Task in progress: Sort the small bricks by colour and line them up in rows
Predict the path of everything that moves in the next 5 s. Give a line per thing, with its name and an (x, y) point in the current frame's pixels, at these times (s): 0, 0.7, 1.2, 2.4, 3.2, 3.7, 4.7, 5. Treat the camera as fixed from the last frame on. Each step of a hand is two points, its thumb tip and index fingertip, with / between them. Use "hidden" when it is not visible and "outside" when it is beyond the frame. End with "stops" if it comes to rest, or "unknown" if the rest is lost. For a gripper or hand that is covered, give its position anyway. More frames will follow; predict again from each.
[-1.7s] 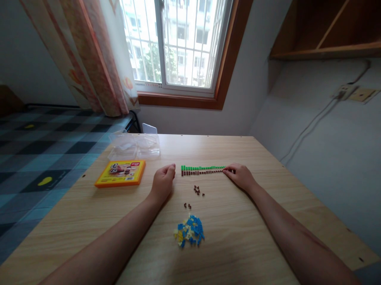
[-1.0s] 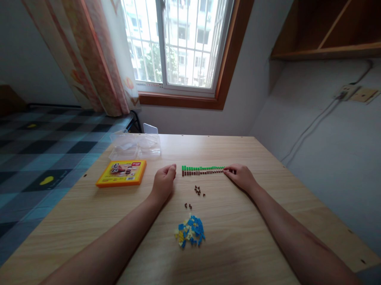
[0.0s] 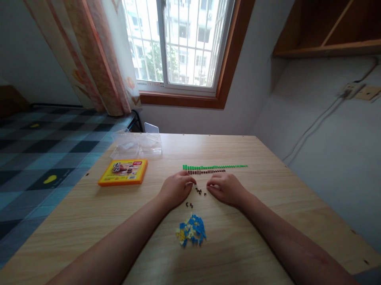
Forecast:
small brown brick: (207, 185) (213, 185) (228, 169) stops
small brown brick: (195, 184) (192, 182) (192, 182) (193, 183) (192, 185) (196, 185) (232, 172) (230, 170)
right hand: (209, 187)/(208, 189) (216, 184)/(214, 187) (230, 170)/(229, 172) (229, 170)/(227, 171) (221, 175)/(218, 176) (202, 192)/(197, 188) (234, 172)/(231, 174) (232, 170)/(229, 171)

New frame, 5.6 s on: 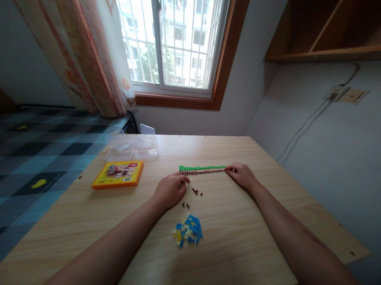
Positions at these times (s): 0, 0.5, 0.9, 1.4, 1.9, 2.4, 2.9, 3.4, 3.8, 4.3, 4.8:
small brown brick: (196, 190) (196, 190) (196, 190) (196, 190) (200, 190) (213, 186) (219, 180) (229, 170) stops
left hand: (183, 184)/(189, 184) (184, 184)/(189, 185) (184, 184)/(189, 186) (185, 188)/(195, 190) (187, 183)/(191, 183) (187, 184)/(190, 186) stops
right hand: (227, 170)/(224, 172) (226, 170)/(225, 171) (227, 169)/(224, 168) (208, 190)/(199, 188) (205, 192)/(201, 193) (216, 187)/(214, 189) (221, 179)/(220, 181) (229, 171)/(228, 172) stops

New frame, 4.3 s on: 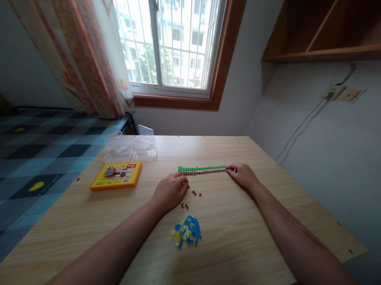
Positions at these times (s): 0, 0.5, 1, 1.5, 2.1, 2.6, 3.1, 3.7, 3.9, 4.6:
small brown brick: (188, 187) (188, 187) (191, 187) (193, 186) (208, 185) (218, 173) (229, 169) stops
left hand: (187, 183)/(187, 187) (183, 187)/(187, 188) (190, 187)/(188, 189) (186, 187)/(194, 188) (185, 186)/(192, 187) (185, 186)/(191, 188) (184, 186)/(190, 187) (185, 186)/(191, 187) (185, 187)/(191, 187) (191, 191)/(194, 193)
right hand: (228, 170)/(225, 171) (227, 169)/(226, 171) (202, 187)/(198, 189) (200, 189)/(194, 189) (210, 185)/(208, 187) (220, 173)/(219, 175) (229, 169)/(228, 171) (229, 169)/(227, 171) (229, 169)/(228, 171) (203, 196)/(200, 196)

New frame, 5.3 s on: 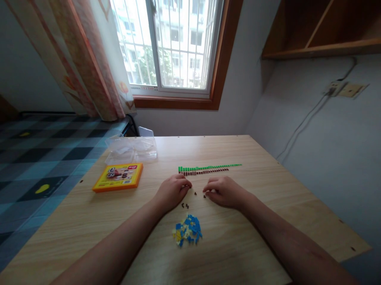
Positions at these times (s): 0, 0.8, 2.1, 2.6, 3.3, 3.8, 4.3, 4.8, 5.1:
small brown brick: (205, 196) (207, 194) (231, 169) stops
small brown brick: (195, 193) (195, 193) (195, 193) (195, 193) (195, 193) (195, 193) (195, 193) (196, 193) (220, 171)
right hand: (208, 194)/(204, 195) (212, 192)/(208, 194) (232, 169)/(230, 171) (231, 168)/(230, 169) (231, 168)/(229, 169) (231, 169)/(229, 170) (218, 175)/(215, 175) (197, 194)/(197, 196) (220, 174)/(218, 175)

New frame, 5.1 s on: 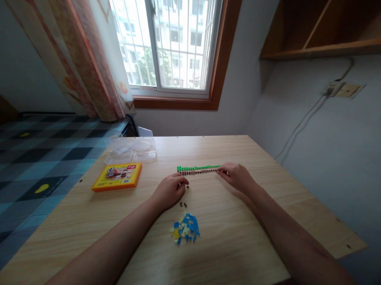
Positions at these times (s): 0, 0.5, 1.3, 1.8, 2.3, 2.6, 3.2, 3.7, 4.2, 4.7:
small brown brick: (218, 171) (231, 168) stops
small brown brick: (188, 187) (188, 187) (188, 187) (188, 187) (190, 186) (194, 184) (199, 187) (237, 163) (233, 168) (232, 168)
left hand: (182, 185)/(188, 187) (183, 185)/(188, 187) (183, 185)/(189, 188) (181, 186)/(187, 189) (182, 185)/(190, 187) (185, 185)/(193, 185) (178, 178)/(183, 178) (180, 181)/(184, 182) stops
right hand: (218, 173)/(216, 175) (232, 168)/(230, 170) (231, 168)/(229, 169) (228, 169)/(227, 170) (200, 192)/(197, 193) (198, 187)/(195, 186) (201, 188)/(200, 189) (236, 164)/(235, 166) (234, 168)/(232, 169) (233, 168)/(231, 169)

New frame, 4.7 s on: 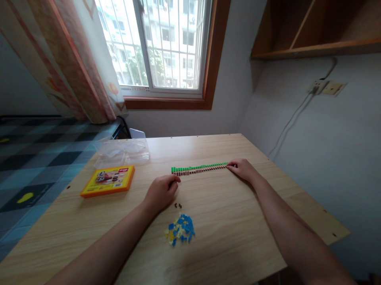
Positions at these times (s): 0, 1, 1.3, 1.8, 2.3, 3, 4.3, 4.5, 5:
small brown brick: (180, 206) (180, 206) (180, 206) (180, 206) (180, 207) (189, 196) (188, 195) (188, 195) (196, 185)
left hand: (175, 183)/(180, 184) (174, 199)/(177, 201) (175, 205)/(176, 204) (176, 197)/(176, 198) (174, 204)/(176, 203) (174, 205)/(177, 204) (178, 203)/(182, 202) (178, 203)/(183, 200) (180, 202)/(181, 195)
right hand: (228, 166)/(226, 168) (199, 194)/(203, 197) (198, 191)/(199, 193) (187, 205)/(183, 204) (184, 210)/(181, 211) (192, 197)/(195, 201) (192, 195)/(187, 197) (191, 196)/(187, 197) (199, 185)/(197, 186)

